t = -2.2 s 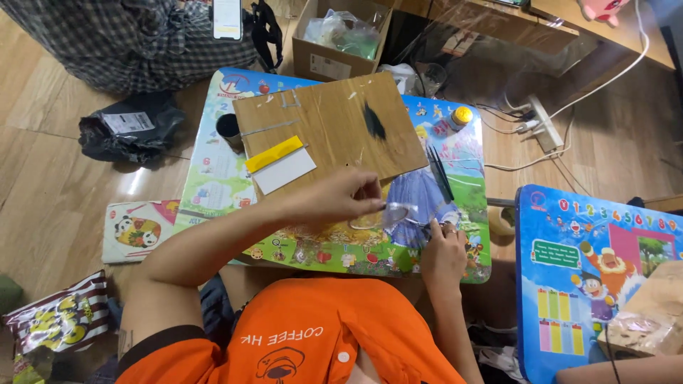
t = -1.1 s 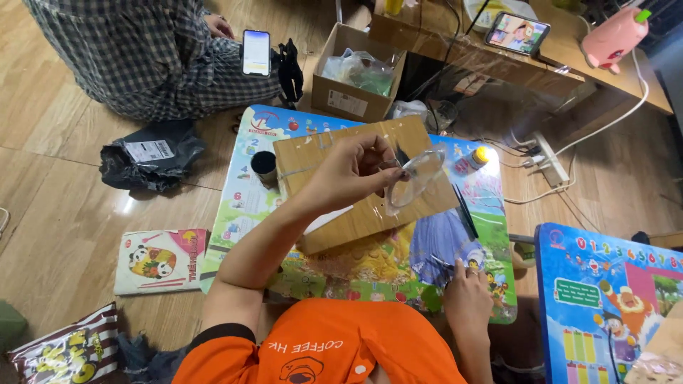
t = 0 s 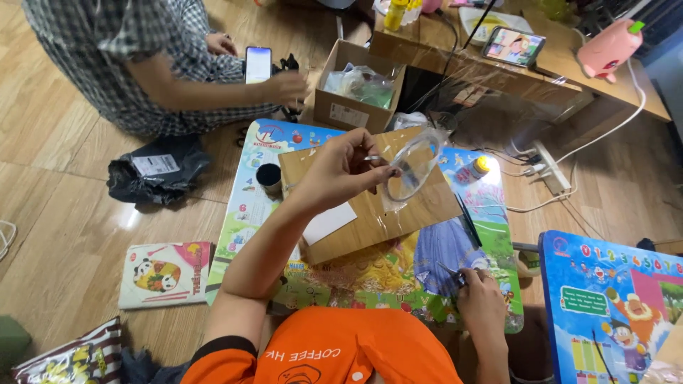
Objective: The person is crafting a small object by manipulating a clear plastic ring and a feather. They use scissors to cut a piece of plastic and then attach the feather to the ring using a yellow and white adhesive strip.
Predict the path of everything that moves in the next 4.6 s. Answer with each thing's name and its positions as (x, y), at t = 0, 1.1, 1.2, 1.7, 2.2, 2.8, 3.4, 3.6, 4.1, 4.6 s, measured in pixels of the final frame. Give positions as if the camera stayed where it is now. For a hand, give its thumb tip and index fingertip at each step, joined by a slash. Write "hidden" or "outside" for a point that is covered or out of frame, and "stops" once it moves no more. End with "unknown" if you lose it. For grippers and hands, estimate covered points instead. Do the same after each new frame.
clear plastic tape ring: (414, 166) (444, 232) (446, 230) (441, 210) (441, 226) (376, 266) stops
small metal scissors: (457, 276) (426, 258) (427, 256) (429, 250) (450, 259) stops
thin dark adhesive strip: hidden hidden hidden (411, 217) (418, 226) (411, 219) (405, 212) (401, 202) (407, 199) (410, 192)
left hand: (392, 171)/(374, 164) (409, 232)/(406, 221) (410, 230)/(407, 219) (414, 223)/(410, 212) (421, 234)/(413, 218) (420, 239)/(425, 216) (398, 229)/(402, 217) (395, 219)/(397, 211) (398, 212)/(402, 201) (393, 202)/(407, 193)
right hand: (470, 289)/(464, 270) (440, 270)/(402, 268) (440, 267)/(402, 266) (444, 258)/(406, 253) (461, 292)/(421, 261) (456, 263)/(458, 252) (404, 218)/(400, 201) (405, 207)/(405, 198) (411, 195)/(414, 184) (413, 191)/(417, 190)

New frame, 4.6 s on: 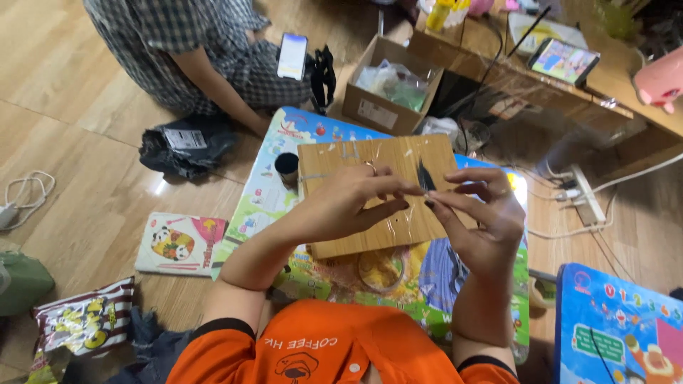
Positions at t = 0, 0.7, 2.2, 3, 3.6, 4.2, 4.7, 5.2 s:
thin dark adhesive strip: (425, 194) (392, 189) (339, 206) (342, 202) (340, 208) (341, 204) (343, 206) (344, 211)
left hand: (406, 202)/(421, 195) (357, 188)/(355, 186) (315, 214)/(316, 219) (316, 208)/(319, 210) (314, 214)/(309, 213) (307, 211)/(313, 187) (310, 217)/(313, 207) (313, 210)/(311, 213)
right hand: (429, 194)/(433, 194) (429, 189)/(434, 190) (363, 199)/(360, 201) (370, 202)/(366, 200) (365, 206)/(363, 202) (370, 210)/(367, 203) (374, 208)/(371, 202) (373, 211)/(370, 208)

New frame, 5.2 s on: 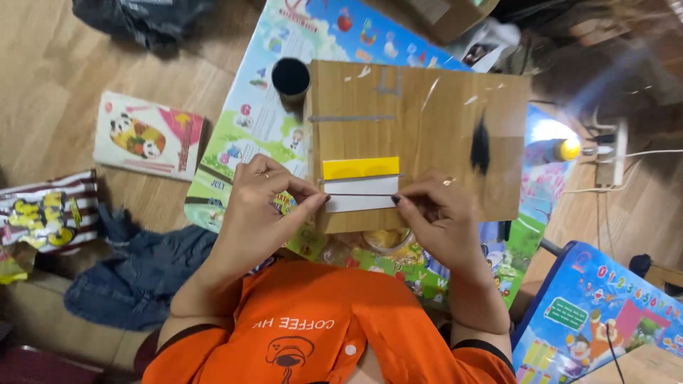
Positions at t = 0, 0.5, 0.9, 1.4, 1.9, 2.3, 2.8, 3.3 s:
thin dark adhesive strip: (361, 195) (361, 178) stops
left hand: (319, 192)/(316, 196) (324, 178)/(315, 182) (325, 171)/(313, 174) (327, 177)/(315, 175) (318, 173)/(310, 172) (318, 166)/(308, 170) stops
right hand: (396, 195)/(394, 192) (403, 180)/(403, 187) (400, 179)/(398, 181) (403, 180)/(403, 179) (408, 185)/(406, 185) stops

